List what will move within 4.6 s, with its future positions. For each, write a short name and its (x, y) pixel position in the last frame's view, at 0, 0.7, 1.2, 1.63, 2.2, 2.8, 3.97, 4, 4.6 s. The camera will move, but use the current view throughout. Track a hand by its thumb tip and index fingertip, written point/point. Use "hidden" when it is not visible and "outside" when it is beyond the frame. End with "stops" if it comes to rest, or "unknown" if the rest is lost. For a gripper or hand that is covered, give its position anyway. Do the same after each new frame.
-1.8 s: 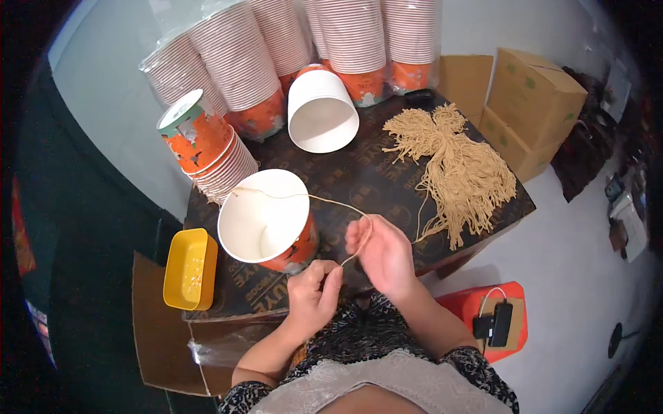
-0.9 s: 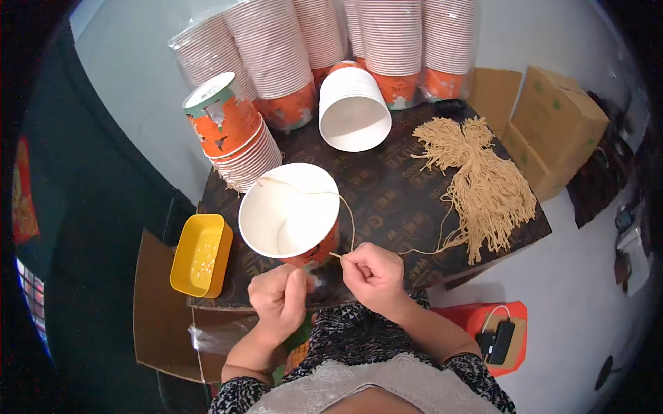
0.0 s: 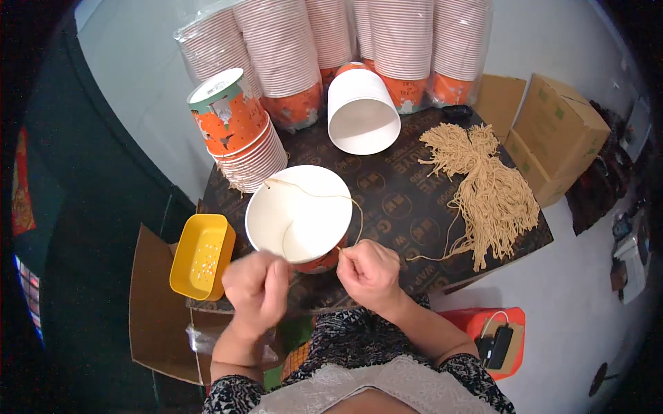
piece of tan twine: (350, 199) (348, 198) (345, 198) (347, 205) (346, 194) (357, 202) (342, 189) (342, 189) (357, 213)
left hand: (281, 259)/(285, 268) (329, 247)/(327, 248) (339, 243)/(332, 250) (344, 244)/(344, 239) (346, 237)/(343, 238) (350, 230)/(344, 227) (346, 230)/(335, 224) (347, 230)/(336, 223) (331, 222)/(328, 222)
right hand: (343, 254)/(351, 261) (340, 252)/(346, 254) (345, 255)/(347, 249) (367, 228)/(357, 212) (367, 236)/(360, 223) (361, 238)/(359, 233) (355, 220)/(348, 212) (355, 222)/(349, 215) (363, 248)/(360, 245)

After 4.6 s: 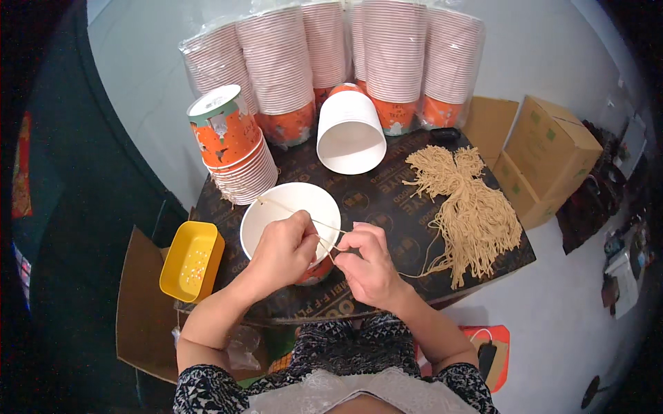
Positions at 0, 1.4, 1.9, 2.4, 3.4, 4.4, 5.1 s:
orange paper bucket: (290, 217) (290, 217) (290, 217) (308, 221) (112, 143) (221, 130) (221, 130)
piece of tan twine: (337, 230) (336, 227) (336, 230) (363, 236) (164, 141) hidden hidden
left hand: (312, 237)/(309, 237) (319, 250)/(315, 241) (322, 259)/(315, 252) (293, 252)/(292, 246) (145, 106)/(136, 104) (264, 124)/(260, 98) (297, 165)/(290, 156)
right hand: (342, 262)/(338, 259) (330, 254)/(330, 253) (332, 251)/(333, 252) (355, 257)/(358, 258) (399, 288)/(392, 284) (385, 298)/(384, 294) (390, 204)/(390, 198)

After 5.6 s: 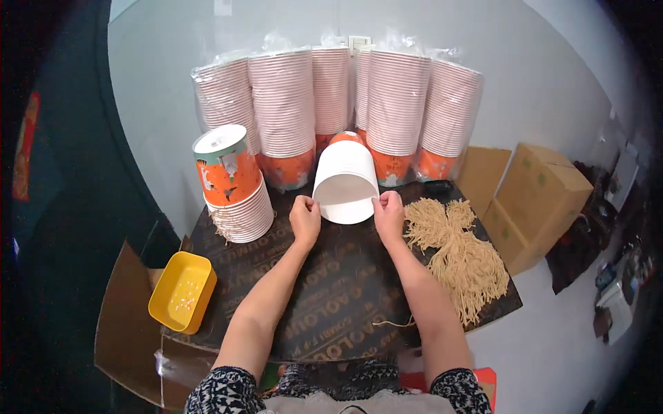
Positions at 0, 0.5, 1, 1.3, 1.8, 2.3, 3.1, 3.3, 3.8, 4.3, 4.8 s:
orange paper bucket: (346, 195) (348, 194) (345, 232) (329, 273) (296, 269) (300, 269) (300, 288) (301, 289) (303, 285) (306, 283) (309, 283)
left hand: (316, 201)/(309, 203) (314, 197)/(311, 197) (293, 222)/(300, 208) (308, 270)/(327, 227) (257, 274)/(256, 233) (265, 290)/(255, 245) (300, 318)/(302, 308) (300, 320)/(304, 311) (309, 316)/(313, 303) (321, 316)/(315, 311) (318, 321)/(314, 316)
right hand: (374, 199)/(382, 200) (380, 200)/(384, 201) (383, 234)/(379, 212) (352, 241)/(342, 226) (390, 286)/(390, 285) (379, 299)/(366, 298) (325, 333)/(324, 322) (326, 331)/(324, 318) (340, 317)/(338, 310) (331, 318)/(329, 306) (323, 326)/(324, 315)

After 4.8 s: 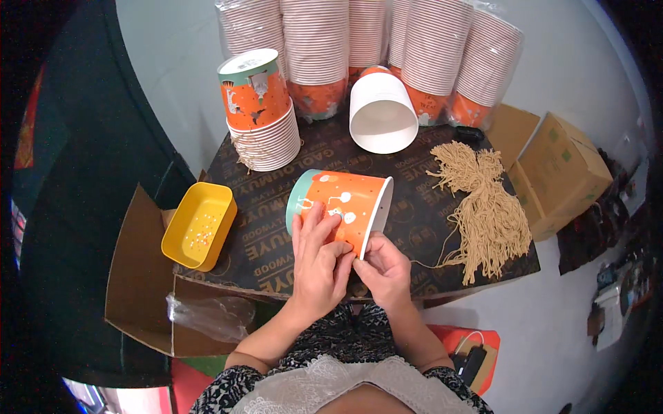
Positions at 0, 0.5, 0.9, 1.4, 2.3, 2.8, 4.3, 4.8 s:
orange paper bucket: (340, 212) (339, 214) (355, 203) (340, 196) stops
piece of tan twine: (439, 258) (439, 258) (439, 258) (433, 253) (422, 243) (410, 264) (429, 250) (427, 250)
left hand: (347, 255)/(345, 248) (346, 255)/(344, 248) (239, 220)/(235, 219) (187, 223)/(186, 220) (357, 288)/(349, 277) (339, 278)/(330, 281) (326, 243)/(325, 239) (325, 234)/(330, 229)
right hand: (352, 260)/(354, 249) (350, 265)/(354, 255) (373, 242)/(375, 234) (403, 219)/(406, 198) (366, 289)/(372, 286) (349, 291)/(352, 285) (378, 258)/(386, 271) (374, 252)/(382, 264)

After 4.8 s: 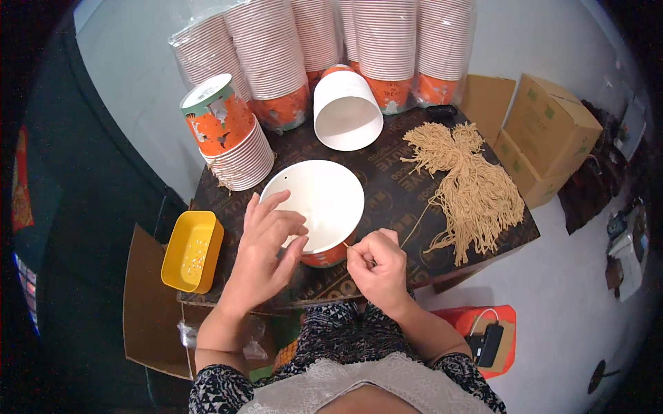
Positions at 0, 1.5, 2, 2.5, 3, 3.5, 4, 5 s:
piece of tan twine: (407, 238) (421, 215) (427, 217) (418, 217) (412, 218) (410, 218) (409, 225) (409, 229)
left hand: (297, 240)/(300, 235) (346, 239)/(343, 239) (344, 232)/(339, 231) (342, 232)/(339, 229) (341, 235)/(335, 231) (340, 228)/(328, 225) (333, 226)/(324, 219) (336, 240)/(333, 237)
right hand: (353, 249)/(361, 260) (373, 239)/(367, 234) (365, 226)/(361, 215) (355, 229)/(357, 225) (353, 222)/(347, 212) (351, 221)/(336, 199) (352, 231)/(354, 225) (351, 230)/(347, 235)

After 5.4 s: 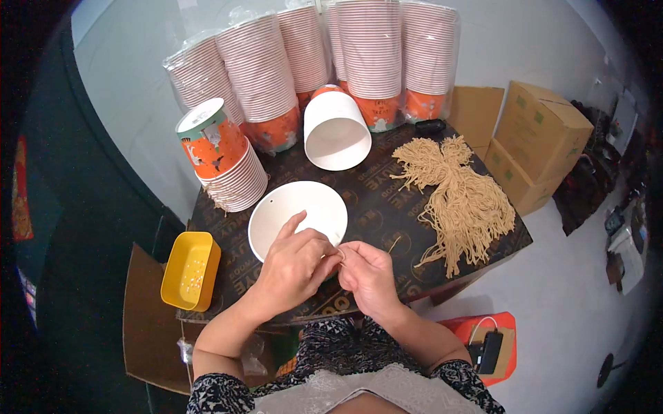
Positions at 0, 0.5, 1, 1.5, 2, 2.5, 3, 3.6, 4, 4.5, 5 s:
orange paper bucket: (298, 220) (298, 220) (300, 222) (339, 251) (302, 225) (297, 226) stops
piece of tan twine: (392, 247) (389, 250) (371, 276) (415, 210) (381, 212) (359, 225) (344, 228) (340, 228) (341, 219) stops
left hand: (335, 259)/(327, 253) (327, 255)/(323, 251) (315, 244)/(309, 242) (266, 266)/(297, 256) (298, 270)/(298, 261) (368, 300)/(357, 279) (350, 297)/(350, 299) (309, 287)/(312, 287) (297, 284)/(302, 291) (296, 287)/(302, 291) (305, 250)/(319, 229)
right hand: (344, 249)/(333, 254) (349, 256)/(341, 256) (377, 275)/(380, 275) (420, 210)/(418, 213) (424, 218)/(417, 214) (396, 228)/(391, 222) (378, 263)/(374, 250) (350, 280)/(357, 286) (338, 270)/(344, 277) (333, 267)/(340, 274) (331, 258)/(335, 266)

